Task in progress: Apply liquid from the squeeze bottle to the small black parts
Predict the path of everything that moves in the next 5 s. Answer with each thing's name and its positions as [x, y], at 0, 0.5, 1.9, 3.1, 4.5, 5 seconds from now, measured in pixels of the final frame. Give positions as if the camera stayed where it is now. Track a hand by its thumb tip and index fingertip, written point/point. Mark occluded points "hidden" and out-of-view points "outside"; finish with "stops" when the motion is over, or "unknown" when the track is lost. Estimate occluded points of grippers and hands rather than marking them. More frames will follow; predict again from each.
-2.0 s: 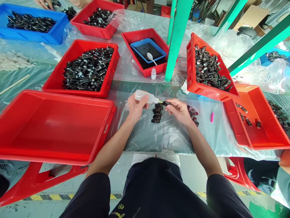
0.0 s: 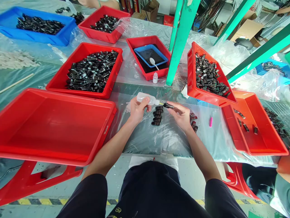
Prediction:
translucent squeeze bottle with yellow nozzle: [148, 99] [149, 99] [141, 95] stops
small black plastic part: [168, 105] [169, 105] [163, 114] hidden hidden hidden
small black plastic part: hidden hidden hidden [185, 105] [176, 105] [171, 103]
left hand: [150, 97]/[150, 99] [151, 97]/[151, 100] [139, 87]/[143, 97] [139, 87]/[142, 97] [143, 90]/[144, 96] [142, 90]/[144, 97]
right hand: [167, 109]/[165, 103] [168, 108]/[166, 102] [160, 116]/[159, 113] [182, 106]/[180, 107] [178, 102]/[174, 108] [170, 105]/[169, 101]

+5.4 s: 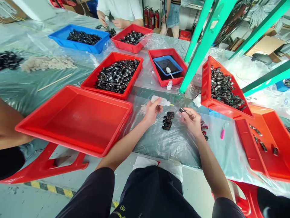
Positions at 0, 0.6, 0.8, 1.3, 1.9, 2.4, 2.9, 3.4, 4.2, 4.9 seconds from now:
left hand: [162, 97]/[162, 103] [168, 101]/[166, 104] stops

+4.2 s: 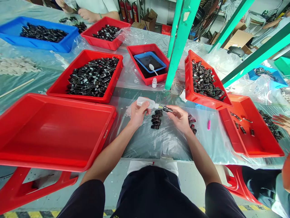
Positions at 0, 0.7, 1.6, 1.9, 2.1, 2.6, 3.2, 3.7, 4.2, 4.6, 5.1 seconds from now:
translucent squeeze bottle with yellow nozzle: [147, 103] [147, 103] [141, 100] [141, 99] [142, 99] [141, 99] [143, 102] stops
small black plastic part: [167, 109] [167, 109] [161, 118] hidden hidden hidden hidden hidden hidden hidden hidden
left hand: [150, 101]/[150, 103] [150, 101]/[150, 103] [142, 96]/[144, 101] [142, 96]/[144, 100] [142, 96]/[144, 101] [142, 96]/[144, 101] [146, 99]/[143, 101] unknown
right hand: [167, 113]/[165, 108] [167, 113]/[165, 108] [159, 119]/[157, 116] [177, 111]/[180, 116] unknown

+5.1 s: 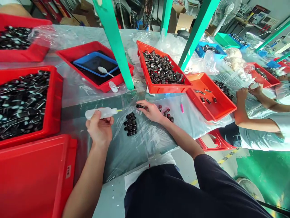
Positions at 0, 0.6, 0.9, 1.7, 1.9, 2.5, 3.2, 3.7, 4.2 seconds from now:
translucent squeeze bottle with yellow nozzle: [101, 113] [103, 113] [103, 113] [108, 113] [106, 114] [109, 114] [109, 114] [107, 114] [106, 113]
small black plastic part: [141, 107] [136, 109] [134, 111] stops
left hand: [99, 111]/[103, 112] [101, 109]/[107, 111] [102, 109]/[108, 111] [106, 110]/[110, 112] [110, 111]/[111, 111] [114, 112]/[113, 113] [113, 112]/[112, 112] [108, 111]/[111, 112] [106, 111]/[111, 112]
right hand: [138, 108]/[136, 105] [134, 112]/[134, 109] [133, 114]/[134, 112] [133, 114]/[133, 112] [132, 114]/[131, 112] stops

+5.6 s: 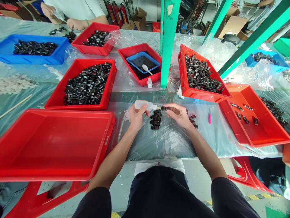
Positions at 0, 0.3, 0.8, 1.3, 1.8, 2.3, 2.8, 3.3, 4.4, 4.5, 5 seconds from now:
translucent squeeze bottle with yellow nozzle: [145, 105] [145, 105] [144, 106] [144, 105] [145, 105] [139, 102] [138, 102] [137, 102] [141, 103] [142, 103] [145, 105]
small black plastic part: [165, 108] [165, 109] [164, 109] [164, 109] [164, 108] [160, 116] [162, 116] stops
small black plastic part: hidden hidden hidden hidden hidden hidden [186, 113] [174, 107] [169, 107] [165, 108] [165, 110]
left hand: [147, 103]/[148, 105] [146, 103]/[148, 105] [146, 103]/[148, 105] [146, 103]/[148, 105] [147, 103]/[149, 104] [139, 97]/[142, 104] [137, 96]/[140, 103] [138, 97]/[140, 104] [143, 100]/[144, 104] [144, 100]/[145, 104] [147, 101]/[147, 104]
right hand: [166, 111]/[163, 107] [165, 112]/[163, 107] [165, 113]/[163, 108] [164, 113]/[163, 108] [165, 112]/[164, 108] [158, 117]/[157, 115] [182, 110]/[184, 109] [171, 108]/[177, 107] [166, 109]/[167, 107] [164, 110]/[165, 108] [163, 112]/[165, 110]

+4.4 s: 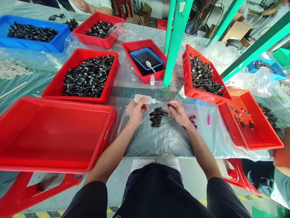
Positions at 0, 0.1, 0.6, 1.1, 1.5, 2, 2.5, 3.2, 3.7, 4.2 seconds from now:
translucent squeeze bottle with yellow nozzle: [144, 99] [145, 100] [147, 101] stops
small black plastic part: [171, 106] [167, 107] [167, 108] [166, 109] [166, 110] [166, 109] [167, 107] stops
left hand: [146, 96]/[146, 100] [147, 97]/[147, 101] [150, 98]/[150, 101] [152, 100]/[151, 102] stops
right hand: [168, 107]/[169, 105] [166, 109]/[166, 106] [166, 110]/[166, 108] [165, 111]/[163, 110] [165, 112]/[163, 111] [165, 112]/[162, 111] [167, 109]/[163, 105] [166, 111]/[164, 106] stops

